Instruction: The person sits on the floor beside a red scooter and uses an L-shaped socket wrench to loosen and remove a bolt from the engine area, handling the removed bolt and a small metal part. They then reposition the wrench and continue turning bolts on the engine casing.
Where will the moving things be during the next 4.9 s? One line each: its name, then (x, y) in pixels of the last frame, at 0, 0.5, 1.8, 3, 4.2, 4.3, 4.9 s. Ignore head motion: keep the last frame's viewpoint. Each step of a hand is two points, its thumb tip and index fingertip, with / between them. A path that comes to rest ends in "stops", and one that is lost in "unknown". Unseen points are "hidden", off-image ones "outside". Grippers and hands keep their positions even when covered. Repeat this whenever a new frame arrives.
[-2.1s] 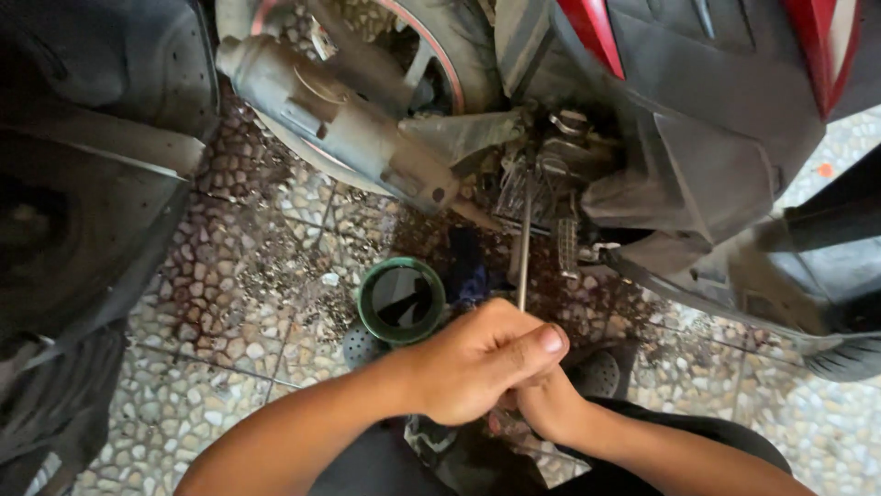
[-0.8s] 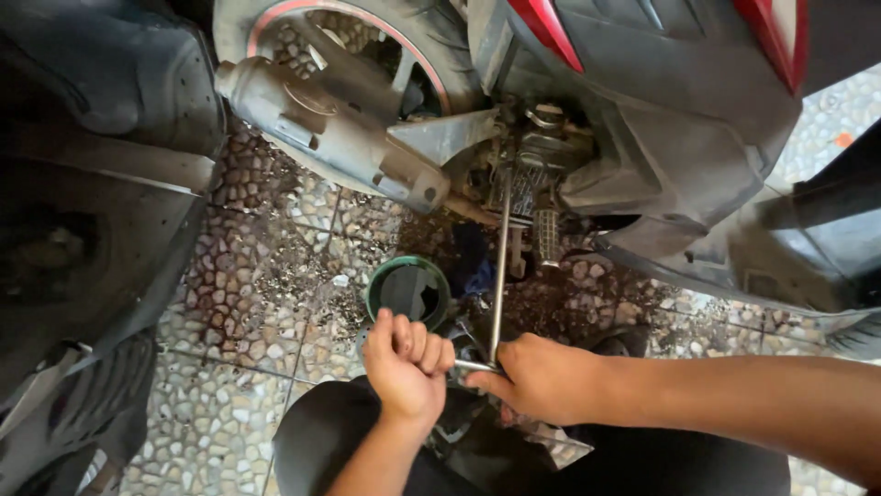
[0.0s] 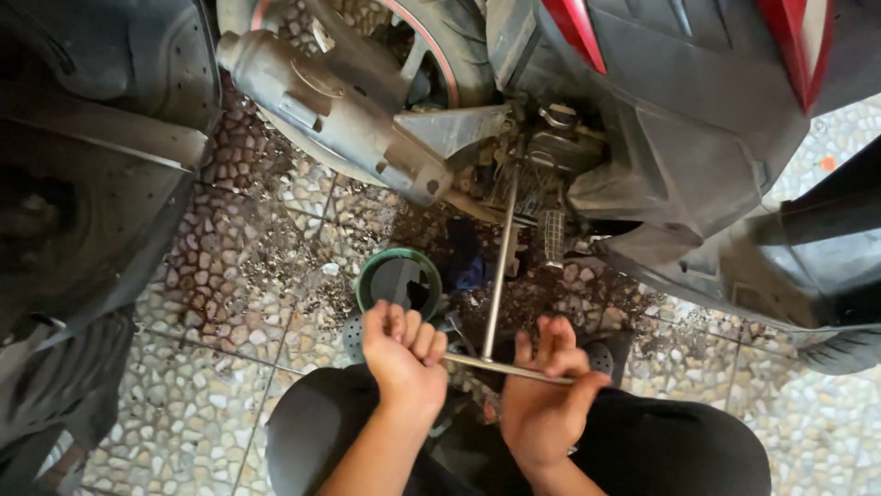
metal T-handle socket wrench: (501, 269) (495, 251) (501, 275) (488, 249) (511, 220) (513, 223) (518, 227)
left hand: (382, 301)/(394, 337) (414, 301)/(431, 336) (497, 342)/(501, 357) (468, 194)/(475, 195) (524, 218)/(523, 207) (526, 223)/(524, 211) (531, 229)/(531, 218)
right hand: (610, 375)/(559, 370) (562, 317)/(542, 354) (433, 333)/(470, 359) (515, 389)/(522, 376) (517, 349)/(516, 335) stops

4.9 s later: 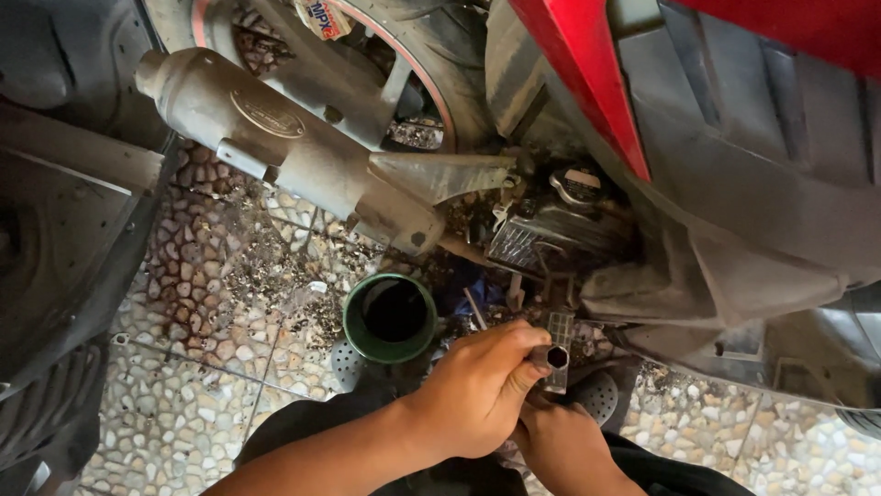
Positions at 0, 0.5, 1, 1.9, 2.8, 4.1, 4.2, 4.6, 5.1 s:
metal T-handle socket wrench: (526, 358) (456, 349) (445, 352) hidden (421, 303) (483, 449) (481, 450) (470, 432) (463, 425)
small black rag: hidden hidden hidden hidden hidden outside outside (638, 488) outside
left hand: (543, 366)/(543, 345) (479, 326)/(487, 326) (457, 326)/(466, 310) unknown
right hand: (517, 430)/(519, 411) (512, 471)/(491, 441) (527, 453)/(528, 424) (473, 389)/(471, 384) (525, 282)/(536, 264) outside (654, 488)/(679, 478) (612, 472)/(633, 471) (613, 475)/(628, 475)

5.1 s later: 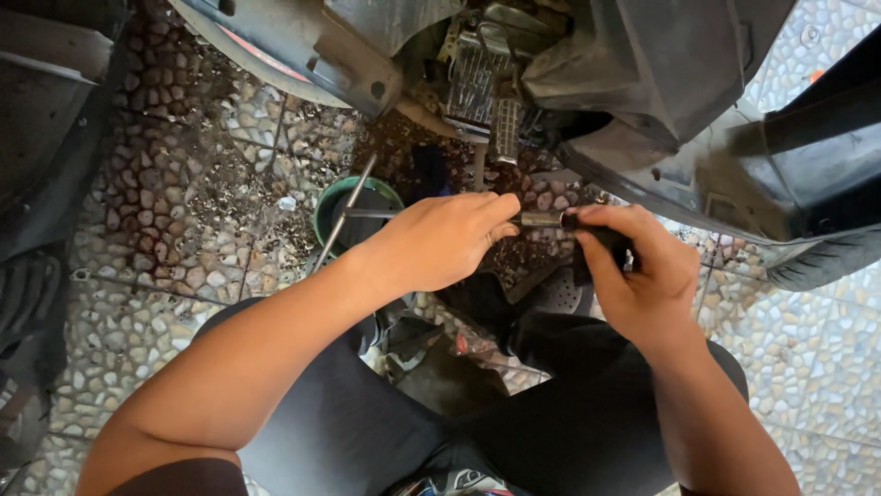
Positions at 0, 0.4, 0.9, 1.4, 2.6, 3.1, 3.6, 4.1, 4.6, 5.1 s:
metal T-handle socket wrench: (443, 215) (431, 211) (420, 211) (413, 211) (413, 241) (414, 194) (470, 257) (488, 288) (499, 278) (495, 261)
small black rag: (600, 242) (595, 240) (588, 243) (585, 243) (581, 291) (622, 261) (582, 327) (705, 306) (626, 292) (637, 261)
left hand: (507, 237)/(496, 222) (506, 233)/(496, 220) (497, 230)/(494, 220) (490, 231)/(488, 220) (491, 279)/(484, 271) (482, 228)/(501, 211) (530, 305)/(536, 286) (558, 306)/(559, 296) (535, 308)/(547, 289) (532, 290)/(541, 268)
right hand: (582, 234)/(593, 215) (586, 240)/(576, 220) (554, 244)/(573, 218) (568, 243)/(563, 223) (568, 290)/(570, 289) (628, 214)/(632, 202) (601, 324)/(602, 311) (817, 241)/(738, 262) (678, 290)/(694, 276) (659, 261)/(664, 263)

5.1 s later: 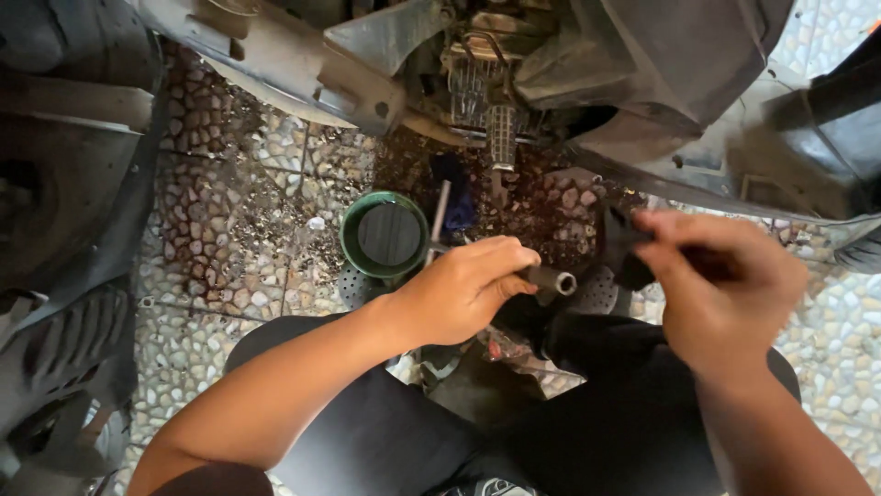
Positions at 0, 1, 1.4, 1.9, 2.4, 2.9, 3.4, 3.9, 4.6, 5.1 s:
metal T-handle socket wrench: (489, 263) (476, 262) (474, 243) (461, 253) (473, 223) (481, 220) (484, 231) stops
small black rag: (633, 251) (578, 271) (591, 245) (589, 242) (591, 223) (576, 206) (531, 205) (509, 203) (442, 73) (465, 66)
left hand: (527, 288)/(534, 267) (528, 283)/(534, 258) (521, 243)/(522, 237) (474, 208)/(467, 203) (487, 184)/(473, 175) (499, 204)/(486, 198) (490, 226)/(475, 242) (503, 197)/(500, 187) (455, 65)/(448, 50) (464, 83)/(463, 56)
right hand: (658, 249)/(661, 250) (569, 291)/(587, 272) (581, 250)/(587, 228) (592, 223)/(597, 212) (595, 207)/(604, 198) (581, 194)/(590, 185) (542, 208)/(542, 189) (522, 202)/(528, 185) (519, 182)/(526, 182) (515, 179)/(522, 174)

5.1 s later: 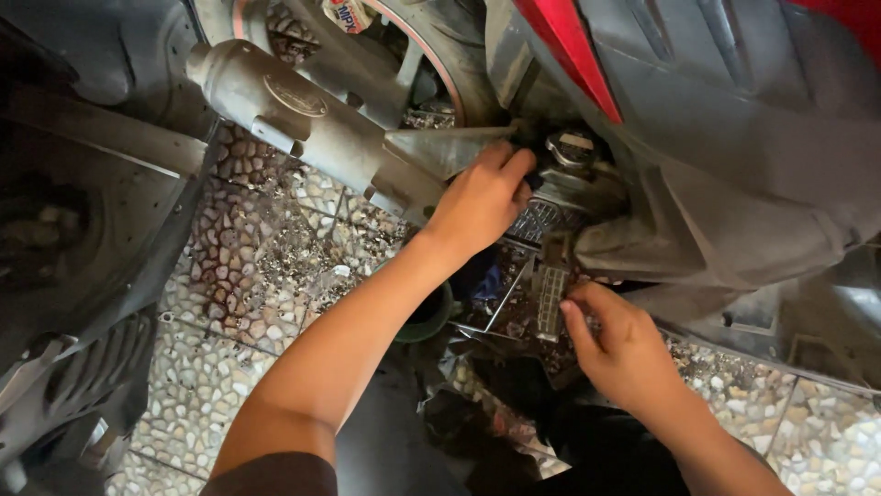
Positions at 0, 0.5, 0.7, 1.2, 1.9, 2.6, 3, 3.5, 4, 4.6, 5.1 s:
small black rag: (527, 174) (523, 179) (517, 182) (512, 182) (496, 180) hidden hidden (522, 152) (512, 156) (471, 161) (497, 177)
left hand: (523, 189)/(527, 164) (522, 187)/(526, 169) (527, 187)/(524, 165) (524, 185)/(525, 166) (509, 171)/(509, 156) (505, 216)/(522, 195) (495, 168)/(503, 157) (514, 167)/(532, 144) (511, 168)/(519, 153) (485, 170)/(477, 149) (517, 173)/(511, 165)
right hand: (563, 309)/(571, 301) (559, 309)/(573, 310) (559, 308)/(574, 311) (557, 301)/(574, 308) (559, 304)/(571, 303) (557, 307)/(569, 302) (553, 328)/(566, 317) (552, 340)/(560, 329) (555, 348)/(567, 341) (611, 334)/(615, 321) (569, 324)/(569, 311)

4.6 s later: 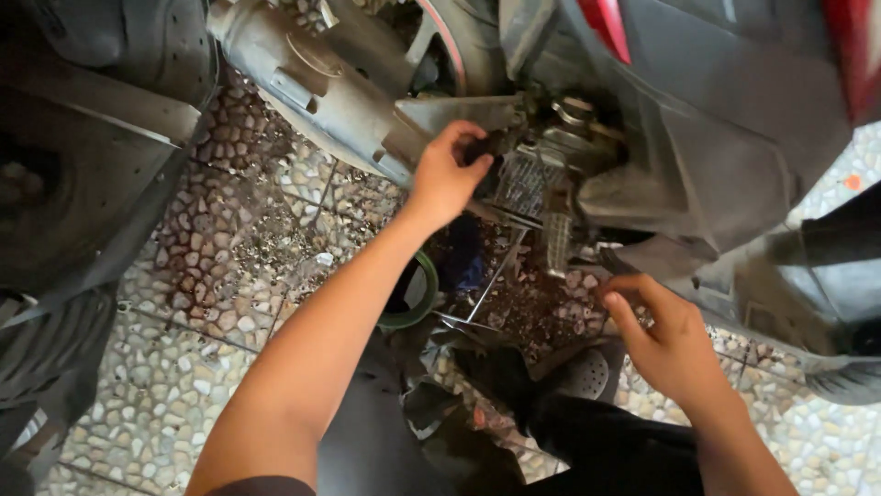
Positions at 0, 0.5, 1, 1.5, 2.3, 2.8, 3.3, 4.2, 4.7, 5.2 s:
small black rag: (478, 147) (503, 161) (512, 147) (503, 152) (518, 151) (515, 156) (513, 161) (511, 144) (491, 147) (507, 166)
left hand: (491, 155)/(483, 136) (522, 157)/(515, 150) (522, 161)/(532, 141) (531, 149)/(521, 145) (526, 164)/(533, 143) (522, 179)/(531, 157) (533, 155)/(531, 148) (524, 156)/(527, 143) (509, 140)/(505, 136) (519, 157)/(519, 146)
right hand: (609, 300)/(611, 290) (571, 291)/(570, 281) (549, 277)/(573, 271) (541, 273)/(573, 268) (546, 268)/(578, 269) (544, 273)/(579, 272) (539, 272)/(576, 268) (552, 279)/(569, 292) stops

